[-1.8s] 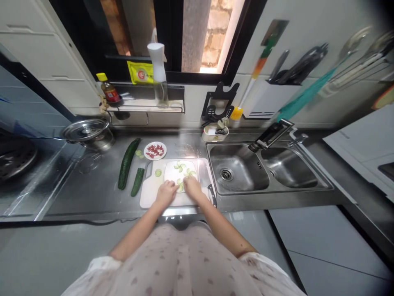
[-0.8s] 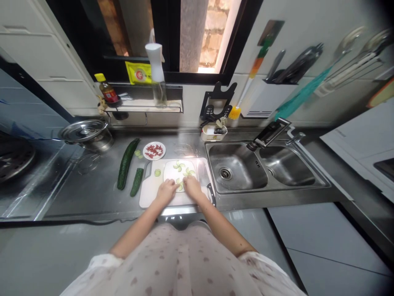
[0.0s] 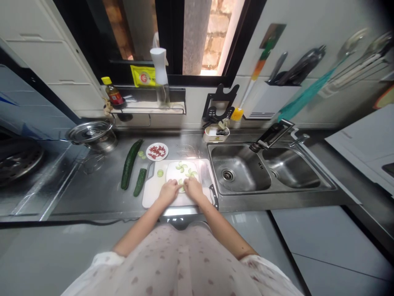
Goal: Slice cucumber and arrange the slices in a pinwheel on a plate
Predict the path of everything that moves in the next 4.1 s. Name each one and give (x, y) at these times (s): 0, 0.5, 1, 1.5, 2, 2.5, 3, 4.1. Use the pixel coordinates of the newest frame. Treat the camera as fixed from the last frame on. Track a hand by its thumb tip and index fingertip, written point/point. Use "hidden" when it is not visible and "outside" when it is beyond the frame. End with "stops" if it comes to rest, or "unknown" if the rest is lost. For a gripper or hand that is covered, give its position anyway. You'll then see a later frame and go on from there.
thin cucumber slice: (160, 173) (160, 173) (160, 172) (160, 172) (160, 172) (168, 173) (171, 172) (171, 171)
left hand: (177, 188)/(182, 187) (174, 183)/(178, 181) (159, 174)/(159, 172) (160, 173)/(158, 174) (161, 172)/(161, 172) (167, 173)/(166, 172) (169, 170)/(168, 169) (171, 171)/(169, 163)
right hand: (185, 184)/(185, 185) (186, 184)/(185, 186) (186, 184)/(185, 184) (187, 182)/(185, 182) (186, 181)/(184, 182) (177, 174)/(175, 170) (174, 171)/(173, 173) (175, 172)/(174, 174)

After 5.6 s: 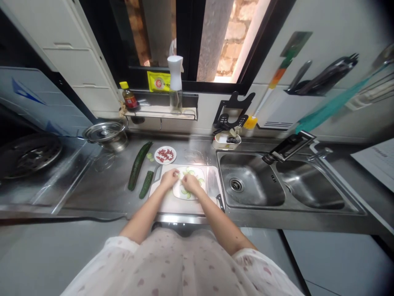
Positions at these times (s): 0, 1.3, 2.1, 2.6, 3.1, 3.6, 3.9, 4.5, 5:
left hand: (176, 178)/(178, 173) (178, 179)/(178, 179) (178, 179)/(178, 179) (177, 177)/(178, 177) (178, 178)/(178, 179) (169, 178)/(170, 175) (165, 180)/(164, 176) (166, 177)/(165, 176) (169, 173)/(168, 172)
right hand: (183, 180)/(183, 183) (181, 183)/(180, 182) (182, 183)/(181, 183) (182, 182)/(181, 181) (183, 184)/(182, 184) (189, 184)/(187, 180) (198, 187)/(195, 184) (198, 190)/(195, 187) (196, 186)/(193, 183)

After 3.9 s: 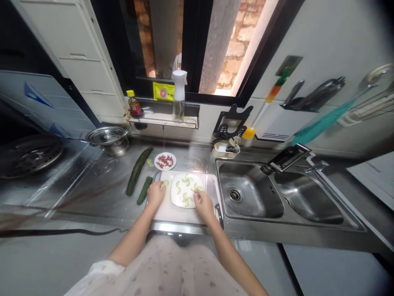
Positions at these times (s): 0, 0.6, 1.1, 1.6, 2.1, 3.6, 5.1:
thin cucumber slice: (166, 183) (166, 182) (167, 180) (178, 181) (178, 182) stops
left hand: (163, 186)/(163, 182) (165, 184)/(164, 182) (168, 179)/(167, 178) (178, 182)/(176, 180) (176, 177)/(182, 182) (179, 183)/(177, 176) (173, 186)/(175, 182)
right hand: (196, 194)/(193, 191) (196, 197)/(193, 195) (195, 193)/(192, 190) (182, 181)/(180, 180) (183, 178)/(182, 181) (183, 180)/(185, 183) (182, 184)/(182, 184)

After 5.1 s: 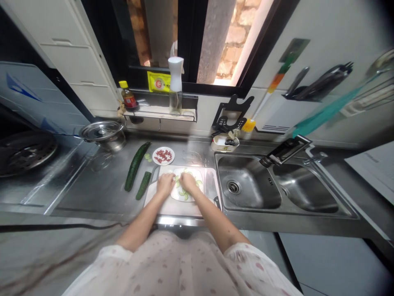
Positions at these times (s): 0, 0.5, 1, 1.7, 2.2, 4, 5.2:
right hand: (182, 178)/(182, 178) (180, 179)/(181, 178) (183, 179)/(183, 177) (183, 181)/(183, 179) (190, 184)/(189, 180) (195, 185)/(193, 185) (194, 180)/(191, 180)

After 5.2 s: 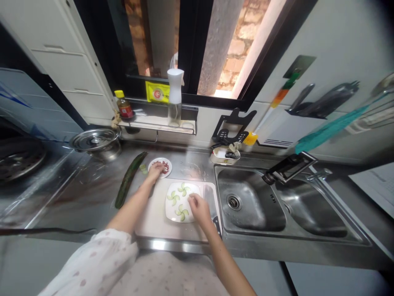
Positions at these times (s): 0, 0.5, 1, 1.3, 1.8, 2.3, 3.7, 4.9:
small red chili piece: (163, 167) (173, 177) (182, 183) (183, 183) (189, 186) (186, 189) (186, 190) (183, 190)
left hand: (168, 165)/(166, 165) (176, 177)/(174, 176) (180, 186)/(182, 183) (181, 186)/(183, 182) (177, 183)/(177, 181) (180, 186)/(179, 185) (180, 186)/(181, 185) (179, 189)/(179, 188)
right hand: (191, 198)/(188, 197) (186, 185)/(183, 184) (183, 187)/(181, 187) (183, 188)/(182, 189) (190, 187)/(188, 188) (186, 189)/(186, 190) (187, 187)/(187, 188) (190, 192)/(189, 193)

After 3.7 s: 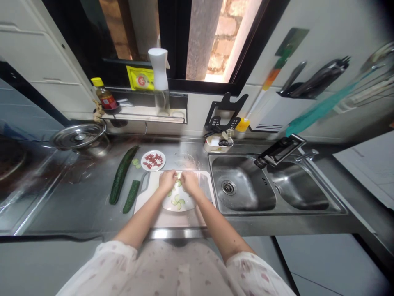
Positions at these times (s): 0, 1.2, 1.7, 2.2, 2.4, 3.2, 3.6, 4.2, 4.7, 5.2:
right hand: (182, 178)/(182, 178) (185, 182)/(185, 183) (189, 188)/(188, 191) (190, 189)/(189, 192) (191, 190)/(189, 192) (186, 195)/(185, 197) (186, 195)/(185, 196) (186, 195)/(185, 197) (179, 201)/(178, 203) (177, 192)/(176, 194)

